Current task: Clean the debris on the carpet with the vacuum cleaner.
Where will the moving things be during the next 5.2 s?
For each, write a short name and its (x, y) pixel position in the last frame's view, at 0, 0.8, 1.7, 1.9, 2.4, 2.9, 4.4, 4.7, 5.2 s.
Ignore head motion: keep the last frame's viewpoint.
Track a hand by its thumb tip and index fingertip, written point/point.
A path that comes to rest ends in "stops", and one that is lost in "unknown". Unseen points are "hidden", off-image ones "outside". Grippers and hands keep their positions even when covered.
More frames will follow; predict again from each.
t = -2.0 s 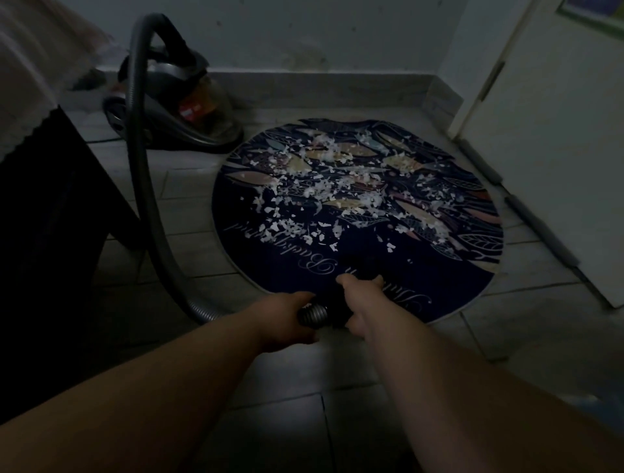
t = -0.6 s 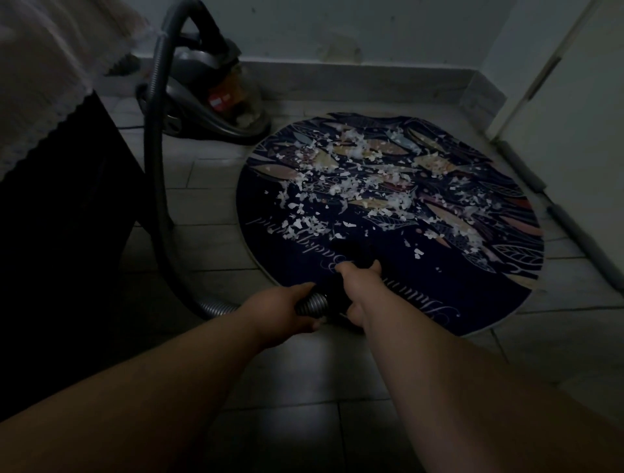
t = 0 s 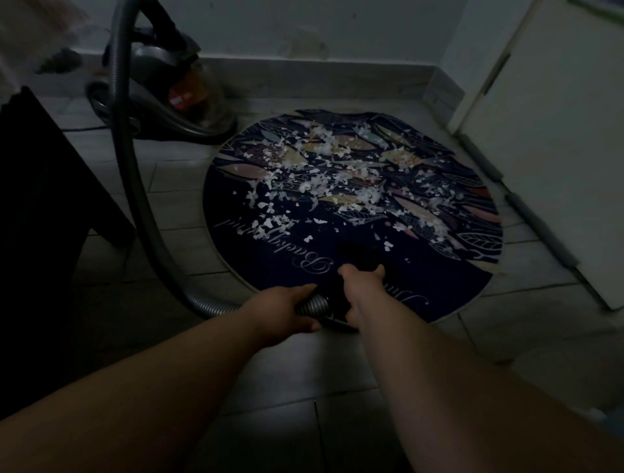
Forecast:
vacuum hose with black nozzle: (336, 291) (407, 295) (363, 269) (348, 266) (330, 272) (303, 274) (265, 270) (292, 266) (330, 264)
left hand: (321, 324)/(316, 278) (391, 320)/(391, 277) (355, 297)/(350, 256) (342, 294)/(337, 255) (323, 308)/(316, 266) (293, 310)/(285, 268) (258, 305)/(249, 264) (286, 298)/(274, 256) (324, 294)/(317, 254)
right hand: (341, 270)/(382, 268) (410, 276)/(450, 282) (363, 250)/(400, 251) (346, 246)/(383, 245) (331, 252)/(367, 248) (306, 253)/(341, 246) (261, 248)/(295, 237) (295, 245)/(332, 242) (335, 244)/(370, 242)

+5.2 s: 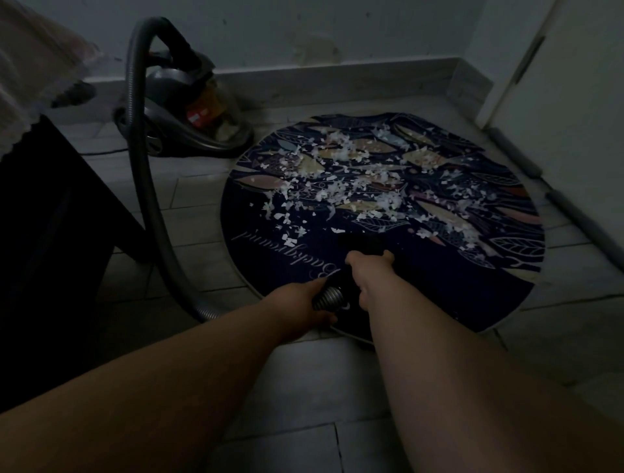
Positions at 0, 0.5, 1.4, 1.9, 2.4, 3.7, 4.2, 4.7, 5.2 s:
vacuum hose with black nozzle: (344, 282) (368, 276) (334, 272) (318, 277) (301, 285) (294, 274) (289, 276) (265, 269) (286, 269)
left hand: (337, 317)/(330, 271) (359, 308)/(352, 265) (326, 306)/(318, 264) (312, 314)/(302, 270) (293, 322)/(283, 276) (286, 308)/(274, 266) (280, 310)/(270, 267) (258, 302)/(246, 263) (279, 301)/(266, 262)
right hand: (350, 260)/(389, 255) (375, 256)/(412, 253) (337, 250)/(372, 241) (319, 253)/(355, 244) (302, 260)/(341, 251) (299, 249)/(335, 240) (288, 251)/(325, 242) (266, 247)/(300, 233) (288, 245)/(323, 237)

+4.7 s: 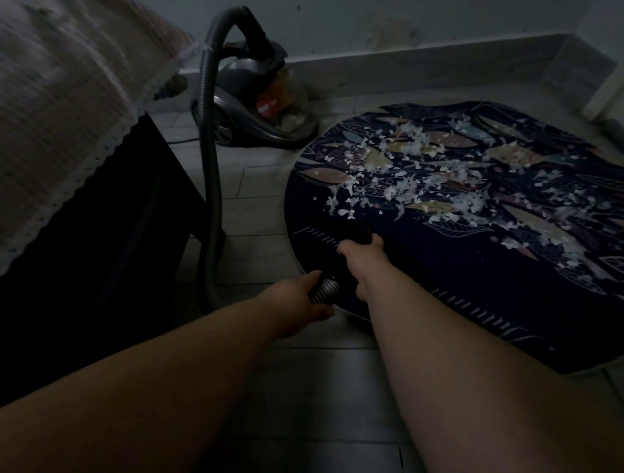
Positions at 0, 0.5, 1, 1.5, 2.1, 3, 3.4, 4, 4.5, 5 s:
vacuum hose with black nozzle: (338, 272) (361, 274) (401, 278) (398, 276) (437, 283) (480, 271) (506, 288) (489, 298) (508, 303) (517, 290)
left hand: (334, 308)/(320, 264) (356, 310)/(341, 265) (393, 313)/(383, 266) (386, 310)/(379, 263) (430, 324)/(420, 263) (461, 322)/(471, 248) (486, 322)/(503, 262) (469, 331)/(485, 276) (490, 337)/(502, 280) (505, 322)/(509, 266)
right hand: (340, 248)/(374, 235) (364, 248)/(400, 241) (404, 255)/(442, 248) (401, 250)/(441, 252) (438, 258)/(496, 261) (487, 250)/(552, 259) (517, 264)/(593, 282) (499, 276)/(563, 290) (519, 282)/(582, 298) (525, 269)/(585, 283)

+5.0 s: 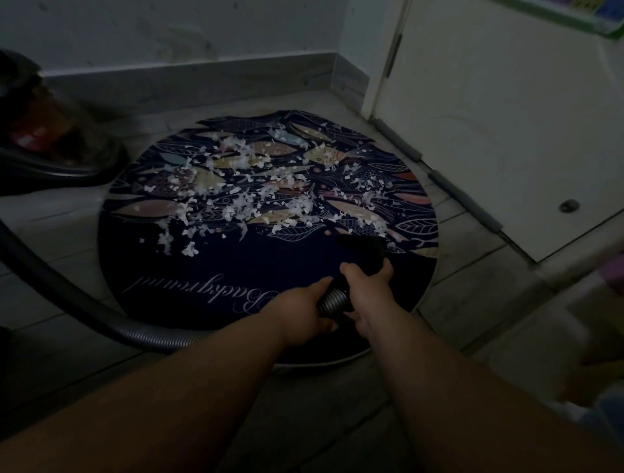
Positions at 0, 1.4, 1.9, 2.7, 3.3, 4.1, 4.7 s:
vacuum hose with black nozzle: (341, 286) (394, 284) (389, 278) (362, 274) (383, 267) (377, 259) (359, 259)
left hand: (337, 321)/(330, 268) (388, 316)/(388, 267) (382, 311)/(381, 261) (358, 310)/(351, 258) (376, 299)/(375, 253) (374, 288)/(368, 244) (358, 291)/(351, 244)
right hand: (343, 266)/(383, 260) (401, 269)/(446, 270) (392, 260)/(433, 260) (363, 253)/(401, 250) (389, 252)/(430, 252) (384, 242)/(421, 239) (363, 240)/(399, 236)

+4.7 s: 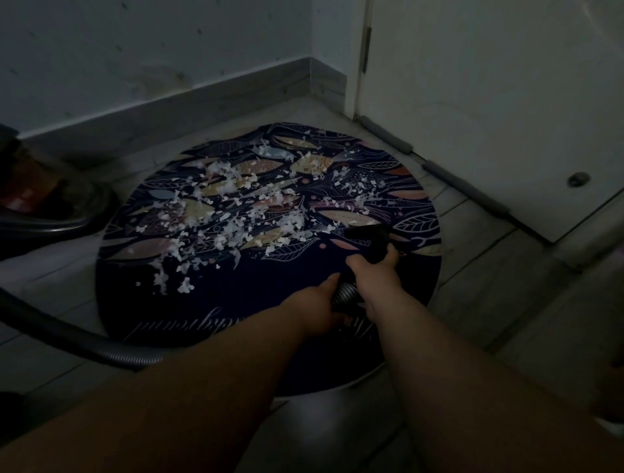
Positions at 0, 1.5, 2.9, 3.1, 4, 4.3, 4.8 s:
vacuum hose with black nozzle: (348, 279) (311, 286) (330, 264) (310, 269) (248, 303) (213, 299) (231, 306)
left hand: (349, 317)/(337, 265) (313, 325)/(300, 273) (332, 297)/(321, 252) (315, 303)/(298, 259) (239, 353)/(227, 288) (199, 357)/(190, 284) (226, 345)/(215, 285)
right hand: (349, 258)/(390, 246) (308, 265)/(347, 248) (329, 241)/(365, 230) (313, 246)/(347, 233) (240, 278)/(290, 257) (203, 270)/(265, 250) (224, 289)/(277, 259)

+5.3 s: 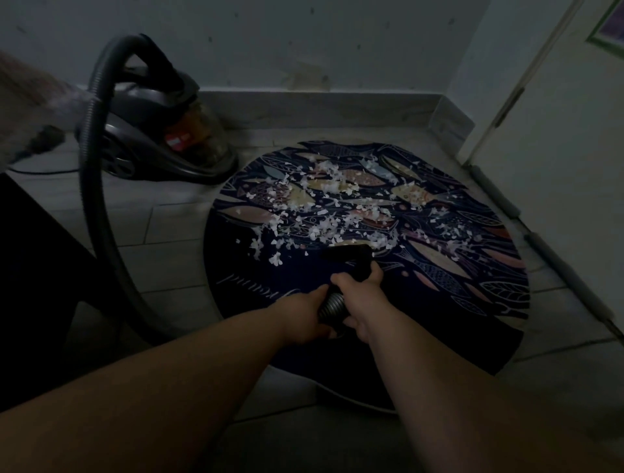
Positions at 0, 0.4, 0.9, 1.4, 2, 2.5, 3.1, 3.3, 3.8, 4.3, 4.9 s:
vacuum hose with black nozzle: (335, 295) (309, 300) (288, 303) (276, 301) (274, 291) (327, 291) (358, 292) (346, 288) (313, 287) (271, 279) (250, 274)
left hand: (334, 331)/(327, 276) (307, 341)/(300, 282) (286, 344)/(280, 284) (273, 341)/(266, 283) (271, 325)/(266, 271) (325, 325)/(320, 272) (357, 323)/(353, 272) (344, 322)/(340, 270) (309, 321)/(307, 268) (268, 311)/(263, 259) (246, 305)/(241, 256)
right hand: (334, 277)/(371, 263) (304, 282)/(341, 264) (284, 287)/(321, 267) (270, 283)/(309, 263) (274, 274)/(311, 257) (330, 275)/(369, 264) (360, 275)/(399, 264) (346, 273)/(383, 260) (311, 270)/(349, 257) (268, 261)/(306, 247) (246, 258)/(285, 243)

